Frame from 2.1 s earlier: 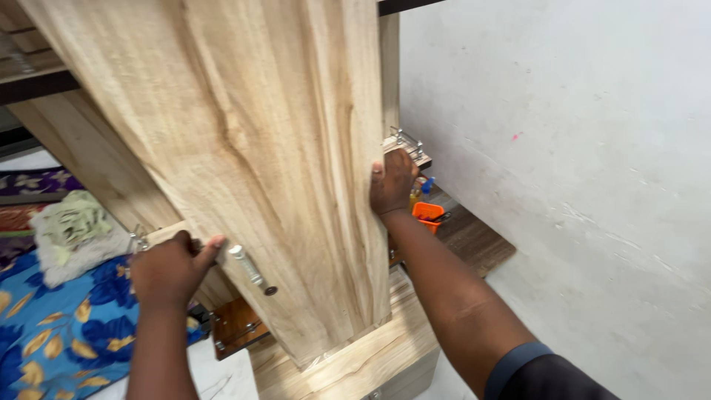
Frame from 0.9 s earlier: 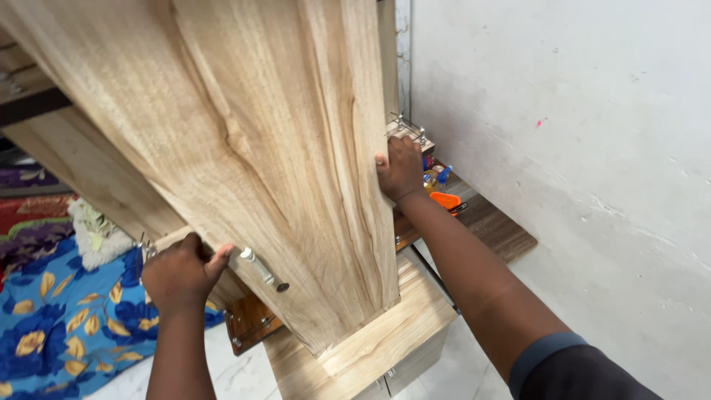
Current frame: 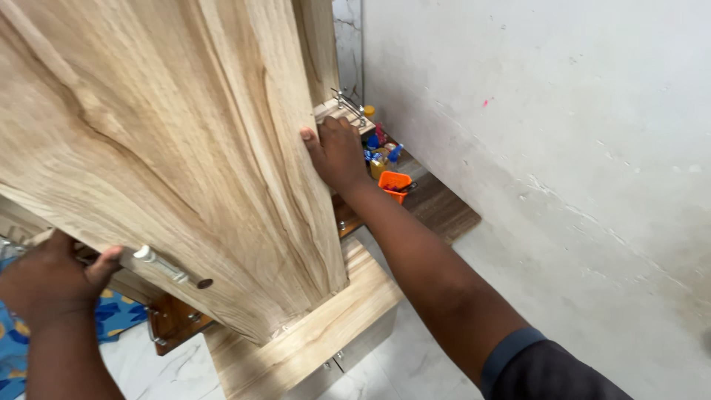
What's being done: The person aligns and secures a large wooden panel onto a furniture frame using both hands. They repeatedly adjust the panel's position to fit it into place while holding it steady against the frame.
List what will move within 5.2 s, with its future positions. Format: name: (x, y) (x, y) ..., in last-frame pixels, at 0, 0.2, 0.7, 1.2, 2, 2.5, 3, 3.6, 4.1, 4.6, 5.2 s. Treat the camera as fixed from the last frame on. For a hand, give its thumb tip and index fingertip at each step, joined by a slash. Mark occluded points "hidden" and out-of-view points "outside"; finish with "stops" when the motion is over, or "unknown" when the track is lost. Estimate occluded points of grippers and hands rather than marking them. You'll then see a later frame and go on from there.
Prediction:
left hand: (127, 251)/(75, 256) (128, 250)/(81, 237) (124, 242)/(80, 237) (128, 237)/(82, 240) (141, 234)/(104, 231) (137, 241)/(100, 237) (137, 241)/(98, 239) (134, 239)/(95, 243) (137, 242)/(95, 256) (139, 247)/(99, 263) (146, 248)/(98, 272)
right hand: (304, 133)/(312, 136) (302, 137)/(312, 139) (301, 141)/(317, 145) (299, 142)/(318, 149) (310, 133)/(321, 143) (306, 141)/(321, 142) (308, 143)/(319, 140) (306, 144)/(315, 136) (301, 140)/(311, 133) (303, 137)/(310, 128) (297, 125)/(300, 116)

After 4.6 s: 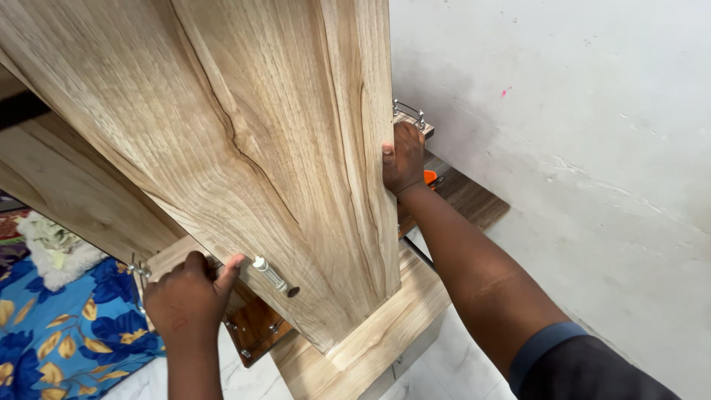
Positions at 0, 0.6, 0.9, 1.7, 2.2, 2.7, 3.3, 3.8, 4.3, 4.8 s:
tall light wooden cabinet with panel door: (283, 176) (283, 174) (280, 163) (281, 164) (281, 168) (275, 176) (266, 177) stops
left hand: (243, 258)/(207, 276) (250, 259)/(208, 284) (257, 254)/(216, 284) (258, 254)/(210, 284) (255, 261)/(212, 286) (241, 258)/(205, 277) (222, 255)/(184, 267) (224, 257)/(187, 262) (219, 258)/(178, 261) (231, 254)/(193, 267)
right hand: (386, 144)/(381, 135) (377, 133)/(370, 124) (364, 121)/(355, 109) (367, 121)/(362, 119) (370, 123)/(370, 124) (382, 143)/(391, 148) (388, 152)/(398, 160) (385, 151)/(394, 155) (388, 159)/(395, 147) (390, 147)/(396, 140)

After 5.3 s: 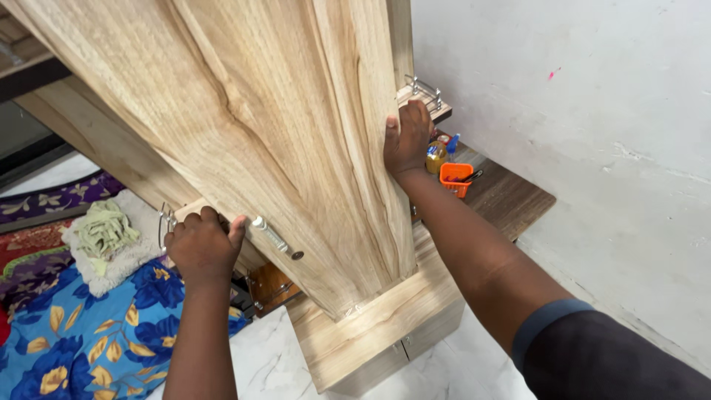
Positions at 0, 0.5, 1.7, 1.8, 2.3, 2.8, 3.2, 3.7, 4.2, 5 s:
left hand: (246, 216)/(209, 225) (243, 218)/(209, 229) (248, 221)/(214, 240) (251, 221)/(218, 240) (254, 221)/(219, 243) (256, 224)/(220, 246) (249, 226)/(219, 242) (245, 220)/(213, 240) stops

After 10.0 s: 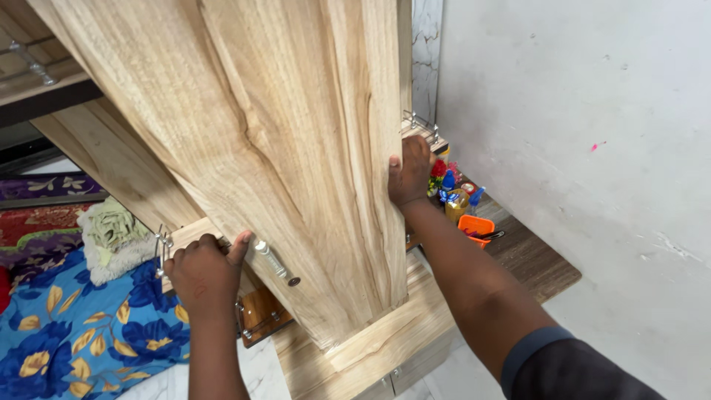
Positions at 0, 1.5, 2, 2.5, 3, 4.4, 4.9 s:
left hand: (251, 236)/(217, 255) (248, 243)/(210, 246) (239, 237)/(199, 243) (248, 249)/(207, 250) (239, 241)/(206, 245) stops
right hand: (392, 156)/(396, 141) (389, 149)/(396, 147) (384, 143)/(392, 141) (389, 151)/(396, 152) (389, 151)/(400, 158) (394, 151)/(400, 153) (404, 149)/(402, 155)

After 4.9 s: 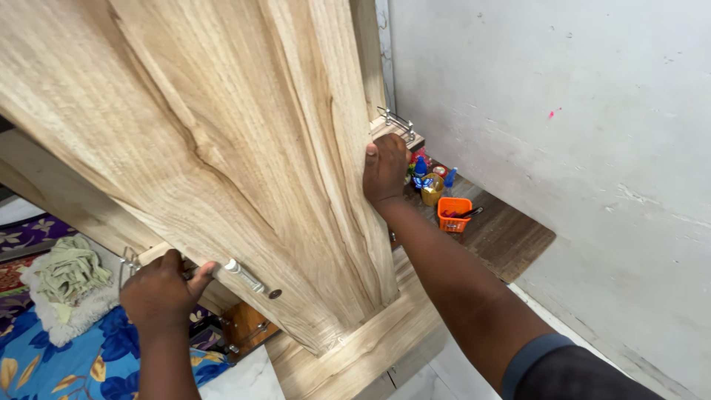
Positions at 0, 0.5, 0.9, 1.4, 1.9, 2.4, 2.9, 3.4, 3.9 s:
left hand: (217, 263)/(179, 269) (220, 261)/(184, 274) (220, 263)/(187, 276) (218, 260)/(184, 275) (223, 261)/(189, 279) (225, 264)/(194, 282) (225, 267)/(193, 285) (224, 266)/(193, 283) (217, 269)/(180, 287)
right hand: (371, 146)/(371, 152) (370, 144)/(370, 153) (369, 146)/(369, 152) (365, 146)/(370, 153) (365, 144)/(367, 148) (362, 142)/(363, 143) (362, 140)/(364, 146) (360, 140)/(360, 142) (352, 141)/(360, 141)

